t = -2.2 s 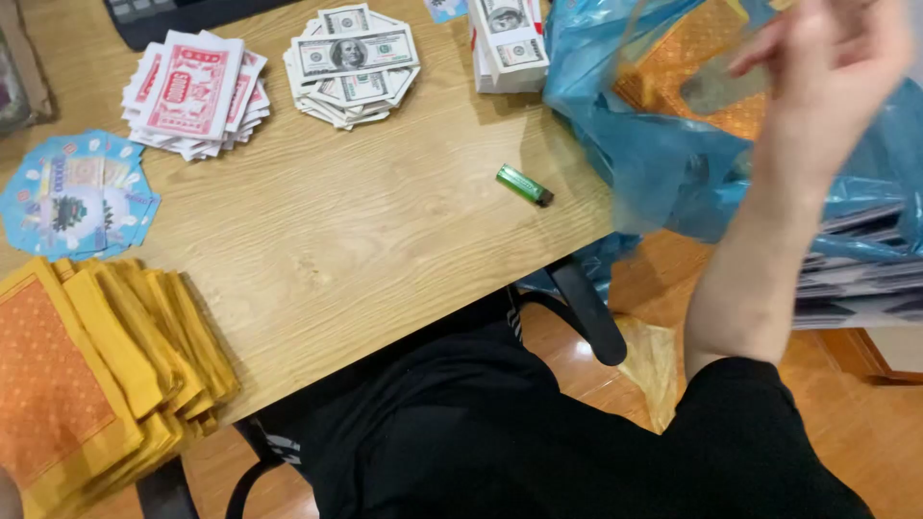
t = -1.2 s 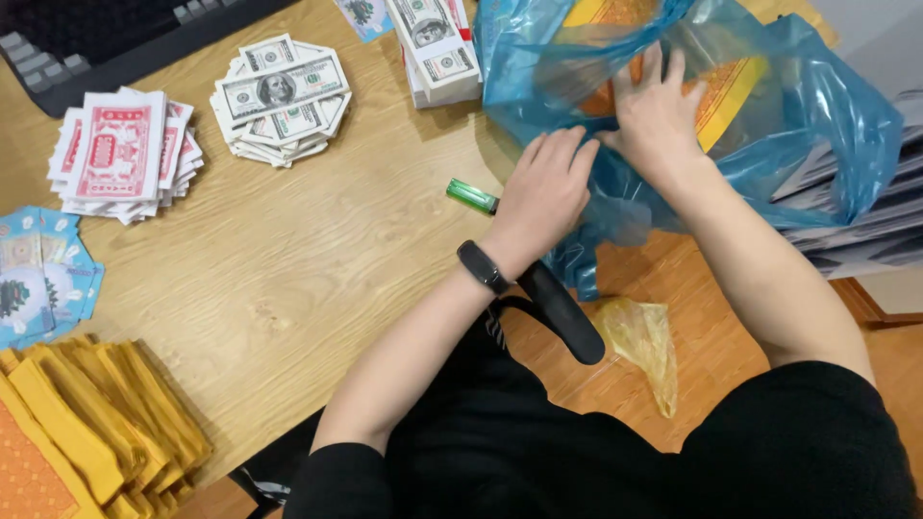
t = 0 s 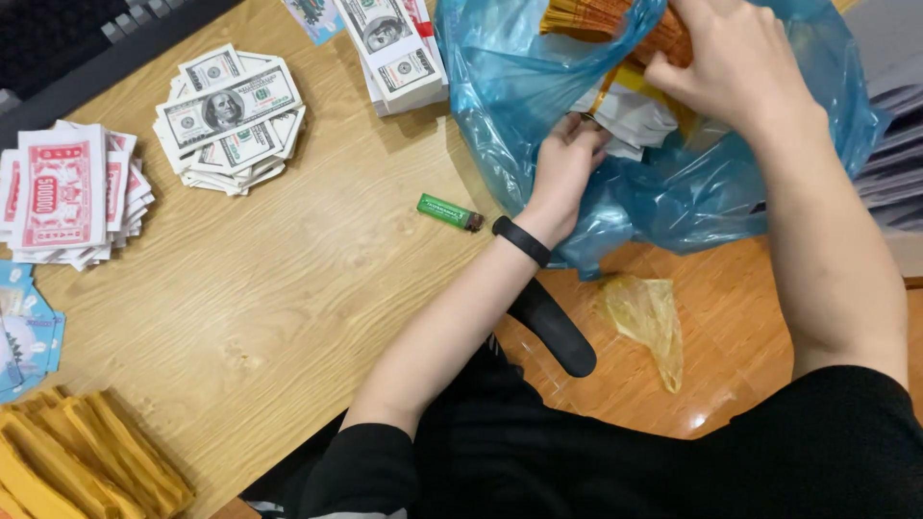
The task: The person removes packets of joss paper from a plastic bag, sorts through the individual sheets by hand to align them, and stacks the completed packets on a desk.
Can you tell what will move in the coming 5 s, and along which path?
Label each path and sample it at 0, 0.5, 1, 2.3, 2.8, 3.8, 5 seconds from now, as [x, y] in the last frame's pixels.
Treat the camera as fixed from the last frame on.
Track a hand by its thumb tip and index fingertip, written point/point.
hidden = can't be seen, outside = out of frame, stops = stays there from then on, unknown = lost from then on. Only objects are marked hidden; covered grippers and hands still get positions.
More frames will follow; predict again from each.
blue plastic bag: [649, 151] [648, 152] [656, 136] [534, 190] stops
stack of orange patterned joss paper: [620, 26] [622, 21] [624, 17] hidden [478, 216] stops
ribbon-tied bundle of white and yellow joss paper: [627, 115] [631, 113] [644, 114] [521, 182] [279, 411] [209, 442] [169, 483]
cover sheet with red and gold emblem: hidden hidden hidden [510, 210] [259, 396] [226, 411] [570, 251]
left hand: [600, 132]/[601, 115] [610, 141]/[596, 117] [625, 72]/[619, 76] [380, 323]/[369, 262] [227, 459]/[271, 448] [184, 466]/[206, 437] [261, 504]/[226, 454]

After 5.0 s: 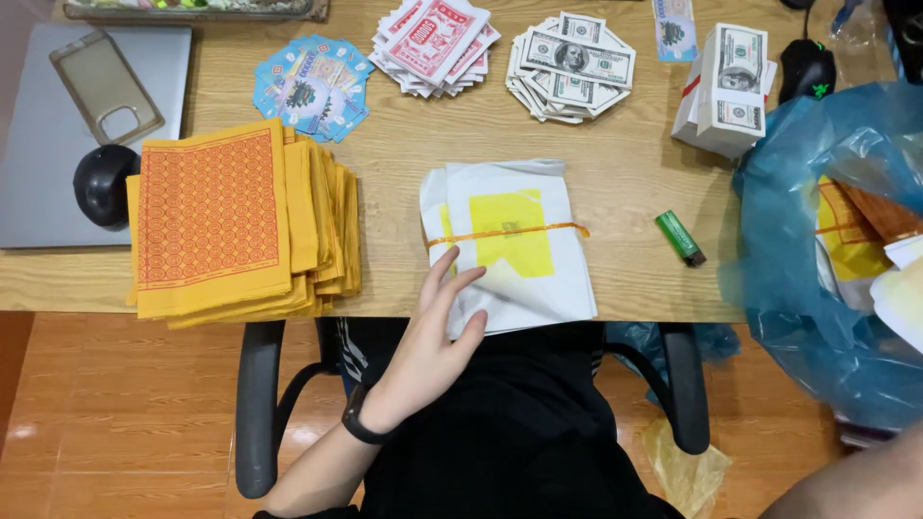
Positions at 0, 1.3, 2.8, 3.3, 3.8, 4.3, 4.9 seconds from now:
ribbon-tied bundle of white and yellow joss paper: [508, 245] [497, 247] [658, 249] stops
packet of white and yellow joss sheets: hidden [493, 258] [508, 270] [549, 239] [543, 233] stops
left hand: [479, 320]/[481, 269] [447, 280]/[468, 268] [460, 281]/[458, 238] [513, 270]/[510, 217] [529, 283]/[510, 213] [511, 278]/[508, 218] [513, 278]/[508, 216]
right hand: [885, 295]/[882, 267] [527, 326]/[510, 316] [646, 243]/[604, 230] [525, 263]/[537, 215] [531, 268]/[537, 206] stops

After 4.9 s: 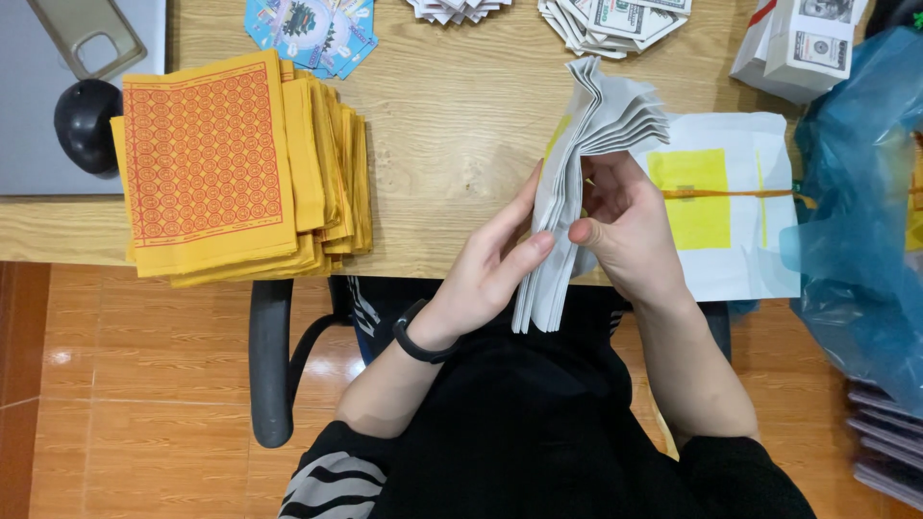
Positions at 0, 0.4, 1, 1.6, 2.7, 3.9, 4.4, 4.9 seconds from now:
blue plastic bag: [860, 216] [860, 216] [860, 216] [860, 216] [860, 216] [860, 216] [860, 216] [914, 233]
ribbon-tied bundle of white and yellow joss paper: [707, 205] [707, 205] [707, 205] [707, 205] [709, 200] hidden [596, 196] [490, 157]
packet of white and yellow joss sheets: [548, 202] [538, 209] [495, 175] [499, 123] [506, 176] [699, 195] stops
packet of white and yellow joss sheets: [584, 187] [586, 179] [660, 158] [496, 193] [509, 177] [704, 192] stops
left hand: [551, 236]/[547, 162] [547, 235]/[530, 146] [461, 162]/[458, 126] [431, 156]/[428, 139] [507, 210]/[502, 167] [691, 222]/[699, 185] [532, 227]/[536, 191] [441, 193]/[442, 164]
right hand: [571, 230]/[575, 147] [556, 203]/[568, 166] [712, 177]/[730, 74] [566, 177]/[532, 126] [705, 162]/[700, 104] unknown

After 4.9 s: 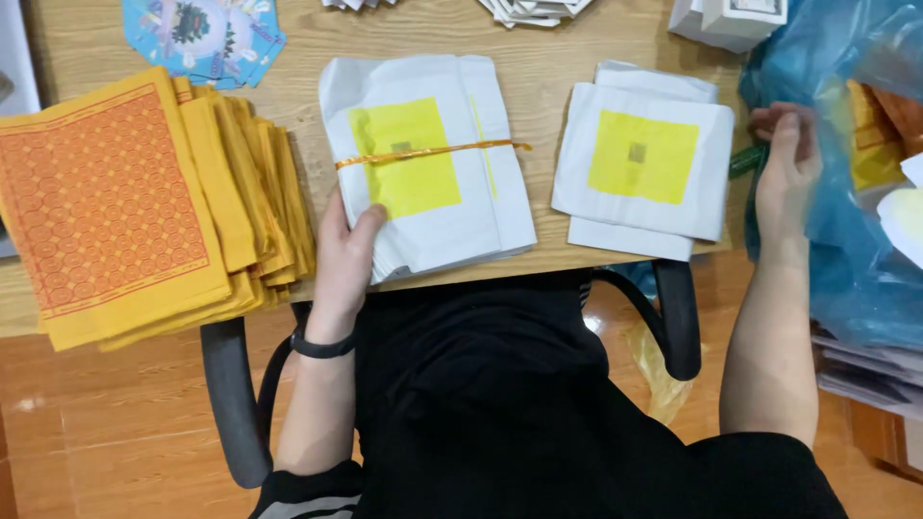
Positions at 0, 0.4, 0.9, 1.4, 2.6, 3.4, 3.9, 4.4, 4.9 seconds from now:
blue plastic bag: [851, 187] [790, 201] stops
ribbon-tied bundle of white and yellow joss paper: [425, 161] [440, 162] [435, 165] [436, 169] [400, 187] stops
packet of white and yellow joss sheets: hidden hidden hidden hidden [483, 216] [476, 244] stops
packet of white and yellow joss sheets: hidden hidden hidden [433, 176] [468, 226] [457, 248] [456, 249] [448, 257] [450, 253]
left hand: [379, 209]/[376, 175] [398, 214]/[391, 176] [456, 267]/[452, 222] [441, 239]/[445, 224] [465, 263]/[441, 198] [466, 279]/[436, 208] [469, 280]/[437, 207] [428, 265]/[441, 212] [452, 271]/[434, 214]
right hand: [794, 120]/[772, 111] [639, 159]/[617, 159] [557, 223]/[525, 182] [549, 182]/[506, 166] [466, 267]/[475, 221] [482, 235]/[480, 202] [482, 238]/[480, 208] [496, 230]/[492, 214] [494, 231]/[487, 223]

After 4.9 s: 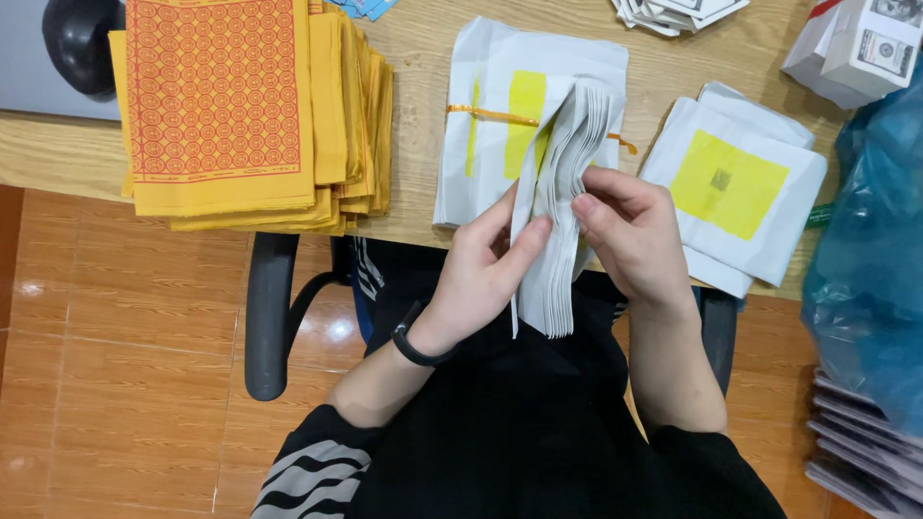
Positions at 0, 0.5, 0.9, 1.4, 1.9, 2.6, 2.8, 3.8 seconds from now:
left hand: [544, 221]/[537, 164] [555, 229]/[536, 165] [565, 238]/[541, 167] [566, 241]/[546, 172] [563, 237]/[552, 179] [567, 236]/[554, 177] [569, 238]/[551, 177] [548, 235]/[543, 170]
right hand: [581, 201]/[575, 193] [578, 202]/[572, 193] [576, 202]/[570, 194] [573, 207]/[568, 199] [569, 213]/[572, 193] [562, 217]/[571, 185] stops

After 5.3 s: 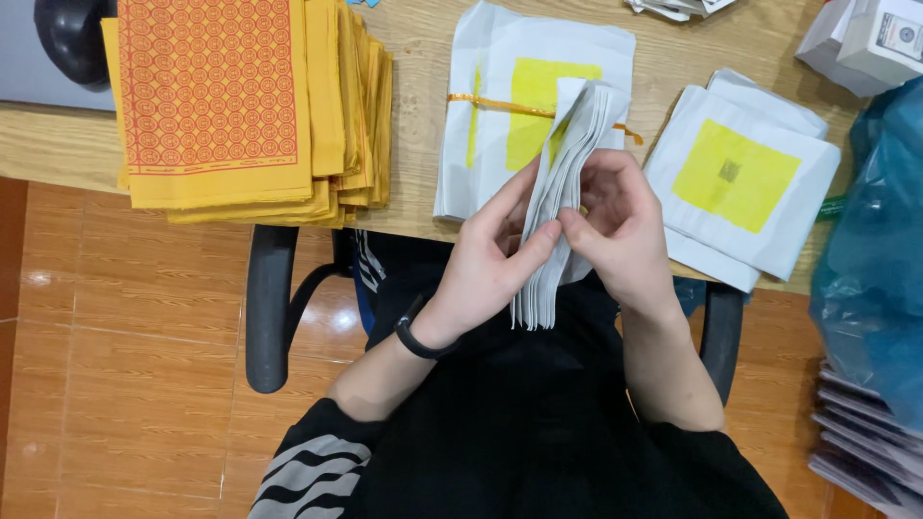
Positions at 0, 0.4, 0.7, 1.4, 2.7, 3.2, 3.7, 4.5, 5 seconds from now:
blue plastic bag: [873, 245] [873, 245] [873, 245] [873, 245] [873, 245] [873, 245] [873, 245] [914, 260] outside
packet of white and yellow joss sheets: [565, 202] [572, 203] [635, 215] [767, 174] [857, 249] stops
packet of white and yellow joss sheets: [544, 202] [536, 206] [547, 214] [539, 196] [775, 188] [749, 178] stops
left hand: [556, 225]/[544, 151] [557, 223]/[543, 148] [521, 198]/[526, 151] [495, 174]/[504, 140] [729, 106]/[715, 114] [692, 112]/[691, 91] [743, 191]/[800, 134] [683, 266]/[739, 186] [688, 264]/[742, 182]
right hand: [560, 211]/[578, 163] [568, 206]/[582, 173] [623, 229]/[627, 199] [819, 187]/[855, 159] [867, 195]/[890, 184] [853, 186]/[883, 145] [778, 167]/[801, 135] [868, 166]/[898, 138] [897, 151]/outside

